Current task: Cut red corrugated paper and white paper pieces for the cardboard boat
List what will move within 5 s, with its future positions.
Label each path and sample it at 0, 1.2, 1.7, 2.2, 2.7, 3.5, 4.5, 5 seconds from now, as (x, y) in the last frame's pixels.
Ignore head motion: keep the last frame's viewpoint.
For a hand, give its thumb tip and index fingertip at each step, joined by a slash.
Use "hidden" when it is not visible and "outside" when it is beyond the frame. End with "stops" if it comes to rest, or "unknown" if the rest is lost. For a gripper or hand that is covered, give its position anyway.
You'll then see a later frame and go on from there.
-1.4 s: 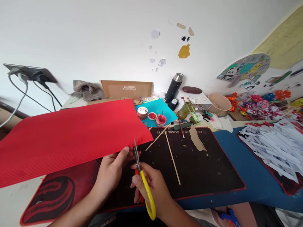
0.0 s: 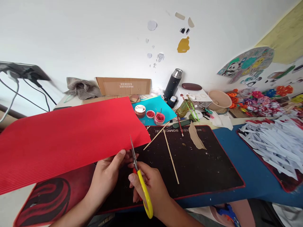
large red corrugated paper sheet: (72, 140) (72, 142) (74, 143) (77, 146) (79, 145) (80, 145) (80, 150) (80, 150)
scissors with yellow and red handles: (138, 173) (138, 171) (140, 170) (143, 170) (143, 170) (143, 168) stops
left hand: (125, 149)/(127, 154) (115, 140)/(120, 148) (118, 144)/(120, 149) (120, 147)/(117, 150) (123, 148)/(120, 153) (118, 148)/(121, 155) (113, 162)/(114, 155) unknown
right hand: (126, 174)/(124, 169) (128, 170)/(127, 169) (129, 174)/(129, 168) (132, 169)/(130, 170) (132, 169)/(130, 169) (132, 186)/(128, 167) (132, 164)/(131, 173) (134, 164)/(129, 172)

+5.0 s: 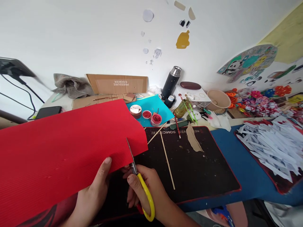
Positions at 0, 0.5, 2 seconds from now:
right hand: (126, 174)/(122, 180) (127, 176)/(122, 178) (125, 168)/(123, 180)

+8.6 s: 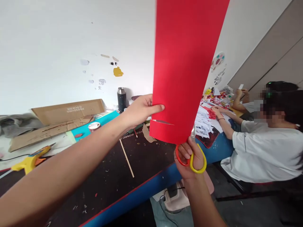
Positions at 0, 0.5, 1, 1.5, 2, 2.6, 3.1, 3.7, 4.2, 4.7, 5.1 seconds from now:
large red corrugated paper sheet: (184, 66) (178, 104) (172, 108) (169, 114) (174, 121) (169, 122) stops
scissors with yellow and red handles: (192, 148) (183, 152) (181, 151) (167, 166) (168, 165) (166, 161) stops
left hand: (166, 108)/(170, 105) (166, 124)/(164, 121) (165, 123)/(163, 122) (167, 122)/(165, 120) (167, 119)/(167, 117) (154, 127)/(156, 127) (153, 128)/(156, 130) (155, 129)/(158, 131) stops
right hand: (186, 137)/(191, 150) (180, 142)/(181, 152) (183, 141)/(174, 144) (176, 160)/(154, 158) (180, 158)/(155, 156) (174, 152)/(155, 154) (168, 154)/(155, 159) (166, 153)/(155, 160) (166, 153)/(155, 161) (164, 153)/(157, 163) (167, 153)/(157, 163)

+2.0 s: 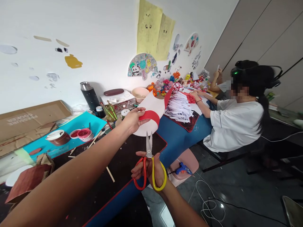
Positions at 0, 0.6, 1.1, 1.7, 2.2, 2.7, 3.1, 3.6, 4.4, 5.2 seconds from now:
large red corrugated paper sheet: (152, 112) (147, 115) (146, 116) (147, 117) stops
left hand: (145, 112)/(144, 109) (132, 122)/(134, 122) (131, 125)/(135, 125) (133, 125)/(136, 127) (133, 125)/(137, 127) (133, 127)/(137, 127) (132, 127)/(138, 127) (133, 126)/(138, 127) (134, 129)/(139, 130) (134, 128)/(138, 129)
right hand: (159, 151)/(135, 154) (154, 146)/(136, 151) (147, 150)/(138, 156) (145, 150)/(137, 157) (145, 150)/(137, 158) (143, 150)/(139, 160) (146, 149)/(139, 160) (148, 148)/(138, 159) (147, 146)/(141, 158) (149, 145)/(140, 157)

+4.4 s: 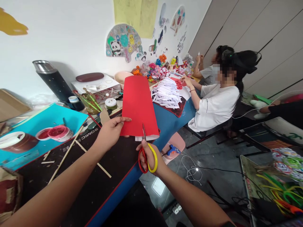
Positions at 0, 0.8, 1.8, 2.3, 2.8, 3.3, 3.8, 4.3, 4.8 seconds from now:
scissors with yellow and red handles: (146, 146) (146, 146) (147, 142) (146, 143) (145, 143) (143, 144) (147, 152) (135, 150) (130, 174)
small red corrugated paper rectangle: hidden hidden hidden hidden hidden hidden (137, 138) (148, 135) (149, 142)
left hand: (125, 120)/(131, 120) (125, 120)/(130, 120) (126, 120)/(131, 122) (125, 120)/(129, 120) (119, 116)/(125, 116) (118, 119)/(123, 120) (137, 129)/(136, 127) (152, 125)/(154, 122) (152, 132)/(154, 129)
right hand: (143, 137)/(137, 149) (145, 135)/(136, 148) (146, 132)/(138, 146) (142, 134)/(138, 146) (141, 134)/(137, 146) (142, 137)/(132, 148) (141, 151)/(133, 156) (125, 143)/(119, 149) (119, 184)/(113, 185)

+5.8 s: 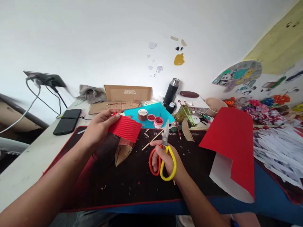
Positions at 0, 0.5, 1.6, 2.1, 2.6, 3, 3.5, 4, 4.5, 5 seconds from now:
scissors with yellow and red handles: (164, 149) (146, 132) (152, 134) (149, 136) (150, 137) (155, 133) (151, 136) (148, 141) (155, 142) (153, 144)
small red corrugated paper rectangle: (125, 128) (125, 130) (131, 128) (126, 135) (134, 130) (141, 125) (137, 129) (133, 134) (141, 131) (139, 133)
cardboard boat: (124, 149) (124, 149) (124, 149) (124, 149) (124, 149) (124, 149) (123, 150) (117, 155) (116, 143) (114, 142)
left hand: (123, 113)/(123, 112) (117, 116)/(120, 115) (127, 125)/(125, 127) (125, 125)/(124, 128) (120, 120)/(122, 119) (118, 140)/(115, 141) (122, 150)/(117, 154) (121, 151)/(114, 156) (120, 146)/(117, 147) (120, 146)/(115, 145)
right hand: (155, 144)/(150, 145) (136, 127)/(138, 131) (141, 130)/(145, 137) (140, 132)/(140, 135) (139, 133)/(142, 135) (145, 128)/(148, 133) (141, 132)/(144, 134) (136, 137)/(140, 139) (144, 135)/(147, 140) (142, 137)/(145, 140)

